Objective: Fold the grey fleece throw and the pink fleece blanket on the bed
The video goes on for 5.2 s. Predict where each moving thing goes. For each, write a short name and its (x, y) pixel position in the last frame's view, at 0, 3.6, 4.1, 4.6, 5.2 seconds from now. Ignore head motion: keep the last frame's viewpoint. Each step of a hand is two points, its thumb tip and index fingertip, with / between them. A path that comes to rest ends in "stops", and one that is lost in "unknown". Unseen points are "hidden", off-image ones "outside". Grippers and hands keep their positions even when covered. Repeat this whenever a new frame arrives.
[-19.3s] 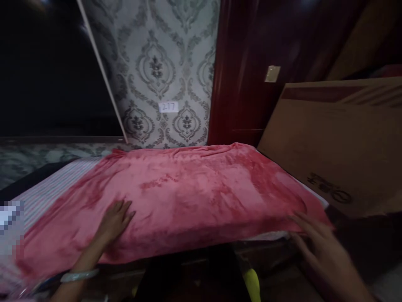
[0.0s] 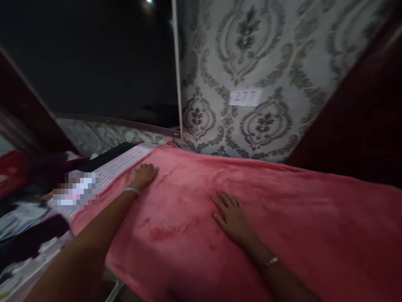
pink fleece blanket: (258, 226) (240, 192) (246, 189) (244, 187) (251, 189)
left hand: (158, 168)/(155, 165) (281, 151)/(278, 152) (289, 166)/(290, 155) (295, 195)/(298, 185) (295, 193)/(297, 184)
right hand: (216, 212)/(212, 198) outside unknown

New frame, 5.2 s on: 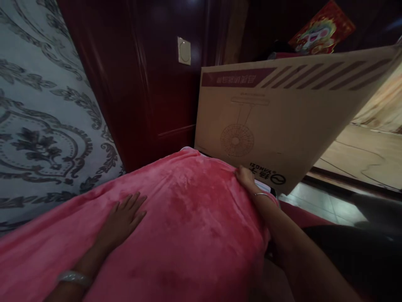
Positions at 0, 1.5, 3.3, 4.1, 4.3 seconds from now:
pink fleece blanket: (88, 264) outside outside outside outside
left hand: (142, 212)/(144, 198) outside unknown
right hand: (233, 173)/(233, 171) (240, 189)/(240, 179) unknown

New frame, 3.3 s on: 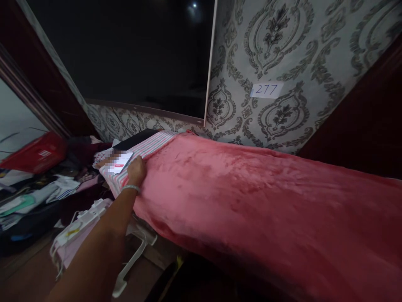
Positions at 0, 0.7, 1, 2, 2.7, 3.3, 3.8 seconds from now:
left hand: (145, 162)/(142, 162) (153, 156)/(148, 157) (152, 155)/(148, 157) (157, 159)/(155, 160) (152, 157)/(153, 158) (147, 153)/(151, 153) (154, 155)/(150, 158)

